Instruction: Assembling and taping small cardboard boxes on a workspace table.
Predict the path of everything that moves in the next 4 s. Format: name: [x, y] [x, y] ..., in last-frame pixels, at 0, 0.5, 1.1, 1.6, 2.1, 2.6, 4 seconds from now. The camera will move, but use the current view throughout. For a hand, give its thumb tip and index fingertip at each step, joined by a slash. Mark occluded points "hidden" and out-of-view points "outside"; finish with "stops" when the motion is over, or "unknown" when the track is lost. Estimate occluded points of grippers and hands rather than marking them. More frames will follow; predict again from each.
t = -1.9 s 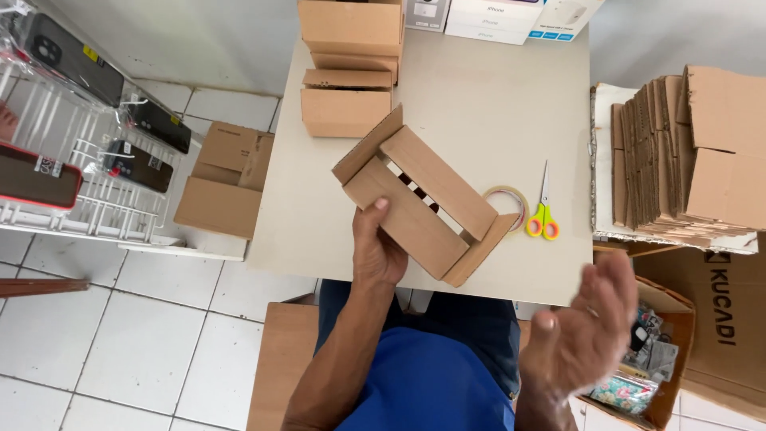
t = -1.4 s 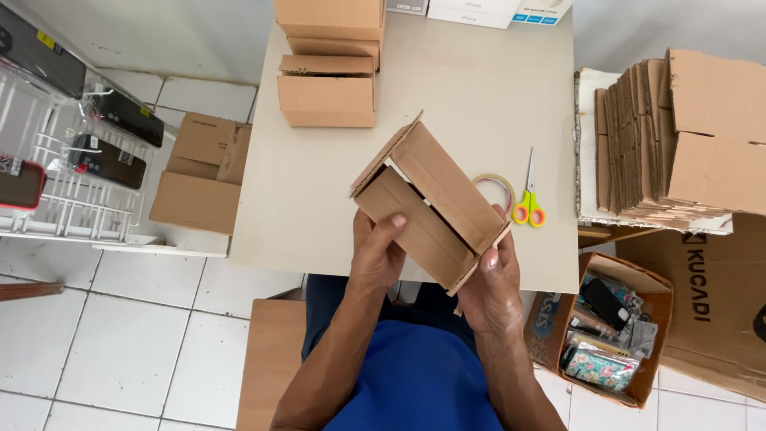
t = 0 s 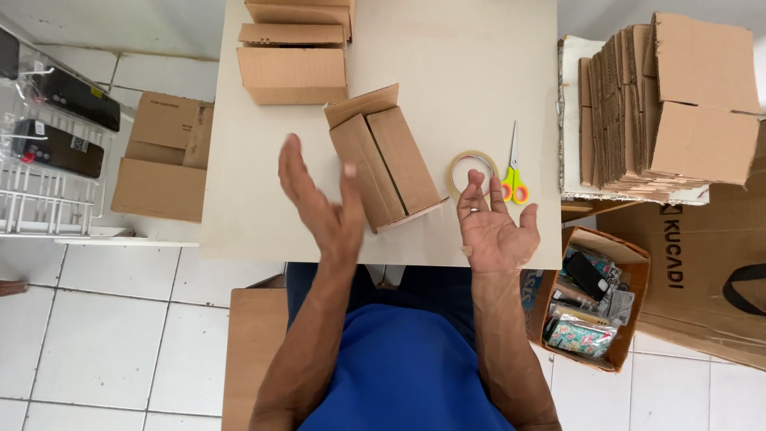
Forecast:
small brown cardboard box: [383, 163] [383, 163] [383, 163] [383, 163] [383, 163] [394, 192] [423, 212]
left hand: [356, 167]/[301, 143] [481, 257]/[485, 252] [498, 297]/[507, 256] [467, 240]/[469, 228] [335, 151]/[307, 133] [359, 134]/[370, 147] [365, 182]/[354, 164]
right hand: [535, 208]/[496, 180] [549, 215]/[511, 179] [577, 210]/[586, 190] [546, 220]/[522, 212] [458, 200]/[451, 171] [435, 241]/[425, 245] [451, 267]/[450, 272]

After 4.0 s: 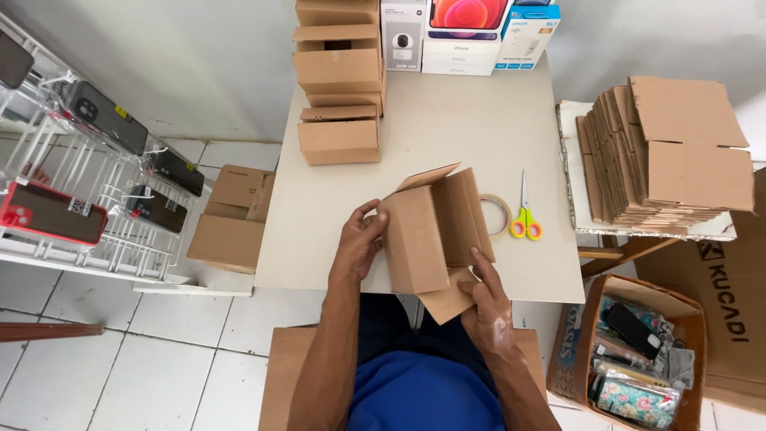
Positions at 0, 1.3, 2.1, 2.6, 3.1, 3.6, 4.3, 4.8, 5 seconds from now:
small brown cardboard box: [436, 237] [410, 264] [424, 249] [428, 248] [427, 266] [433, 278] [482, 274] [454, 279] [430, 280]
left hand: [386, 213]/[379, 202] [372, 292]/[360, 187] [413, 213]/[400, 181] [410, 207]/[406, 180] [426, 232]/[414, 192] [414, 238]/[409, 240] [419, 254]/[417, 216] [398, 232]/[414, 220] [429, 252]/[410, 223]
right hand: [462, 283]/[461, 287] [479, 258]/[449, 214] [430, 229]/[440, 214] [439, 229]/[455, 197] [450, 230]/[448, 211] [443, 228]/[443, 228] [481, 223]/[472, 223] [472, 228]/[467, 227] [447, 227]/[453, 224]

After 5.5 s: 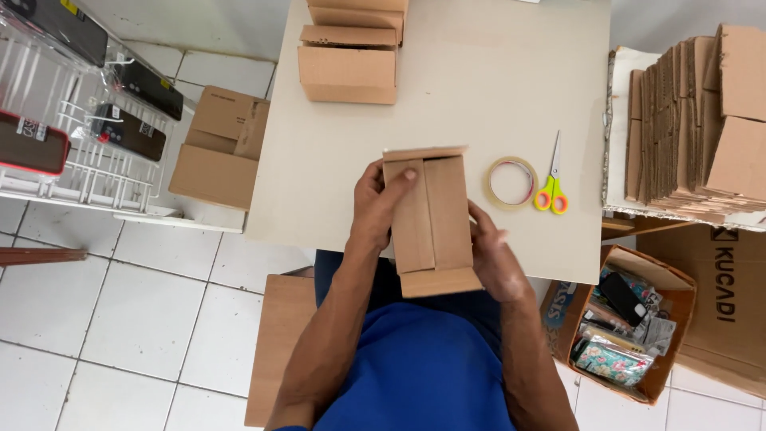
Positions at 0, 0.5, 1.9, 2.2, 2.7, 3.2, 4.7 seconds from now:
small brown cardboard box: [429, 218] [443, 192] [432, 194] [432, 185] [444, 188] [452, 188] [428, 230]
left hand: [420, 170]/[403, 158] [425, 161]/[414, 140] [412, 162]/[406, 154] [407, 170]/[392, 158] [411, 183]/[395, 180] [432, 198]/[411, 187] [425, 198]/[405, 152]
right hand: [496, 231]/[463, 200] [461, 218]/[479, 192] [422, 248]/[468, 205] [427, 243]/[467, 200] [444, 232]/[478, 185] [451, 231]/[490, 184] [455, 236]/[446, 245]

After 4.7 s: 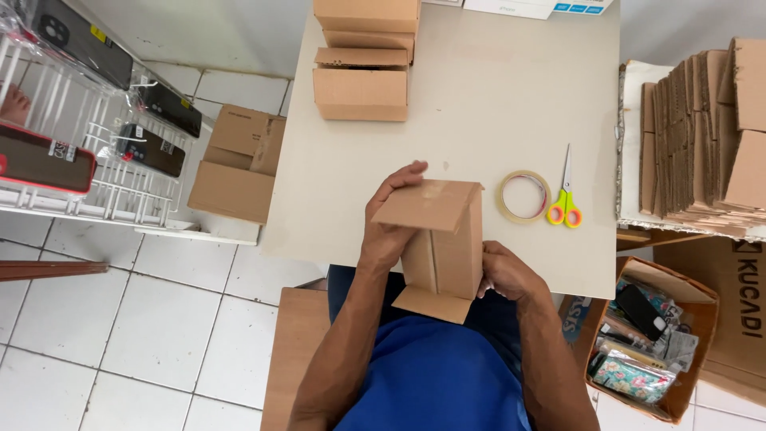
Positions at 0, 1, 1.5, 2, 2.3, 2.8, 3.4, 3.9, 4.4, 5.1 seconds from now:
small brown cardboard box: [438, 245] [434, 234] [432, 227] [445, 229] [451, 231] [442, 233] [440, 231] [438, 237] [420, 239] [415, 244]
left hand: [435, 215]/[415, 170] [431, 208]/[421, 160] [396, 192]/[418, 164] [406, 196]/[424, 198] [422, 193]/[435, 176] [436, 210]/[439, 199] [478, 217]/[427, 176] [456, 209]/[408, 174] [398, 224]/[400, 165] [380, 222]/[387, 152]
right hand: [465, 250]/[456, 259] [429, 272]/[433, 234] [447, 232]/[463, 211] [484, 275]/[499, 206] [474, 245]/[500, 210] [461, 250]/[472, 212] [429, 260]/[460, 217] [429, 260]/[470, 204] [438, 315]/[442, 286] [465, 321]/[440, 287]

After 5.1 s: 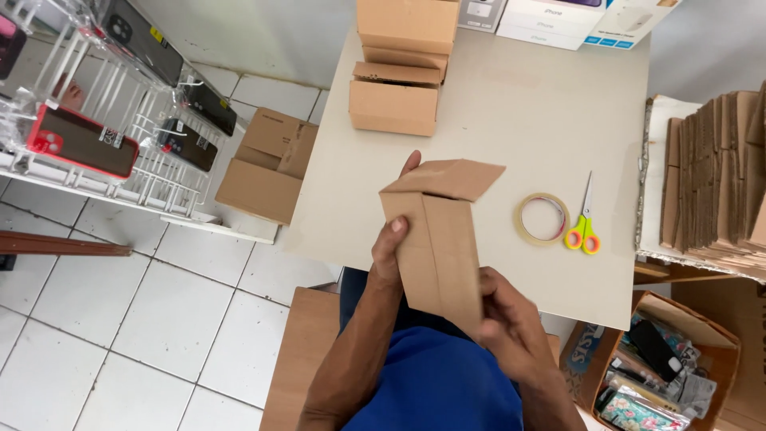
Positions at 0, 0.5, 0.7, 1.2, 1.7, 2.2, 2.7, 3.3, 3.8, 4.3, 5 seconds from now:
small brown cardboard box: [436, 245] [450, 248] [454, 258] [441, 260] [434, 260] [436, 255] [445, 260] [457, 257] [452, 243] [447, 215] [453, 208]
left hand: [405, 220]/[415, 157] [404, 233]/[421, 160] [415, 247]/[439, 170] [404, 238]/[434, 175] [381, 228]/[436, 185] [387, 234]/[422, 178] [422, 238]/[425, 179] [463, 257]/[444, 188] [454, 260]/[422, 184] [415, 202]/[416, 184] [444, 218]/[434, 192]
right hand: [479, 323]/[456, 291] [435, 328]/[463, 252] [429, 337]/[510, 222] [437, 321]/[468, 233] [456, 284]/[482, 244] [495, 290]/[494, 251] [497, 275]/[480, 237] [482, 261]/[489, 238] [441, 301]/[460, 240] [450, 264]/[458, 210] [449, 245]/[469, 217]

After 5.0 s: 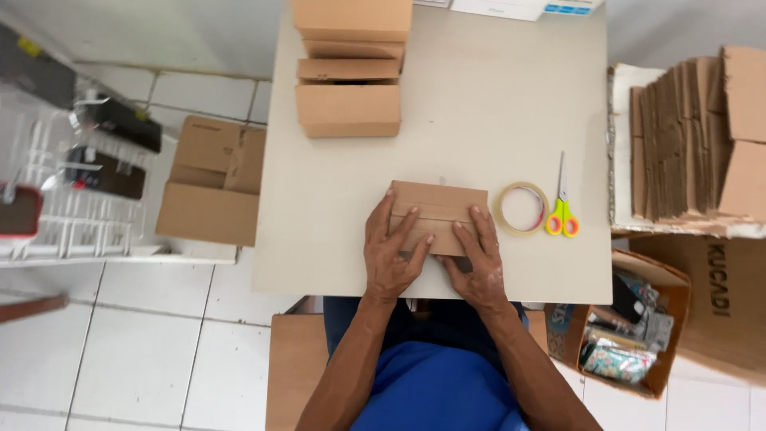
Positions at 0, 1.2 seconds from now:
right hand: [438, 254]/[455, 224] [433, 245]/[478, 207]

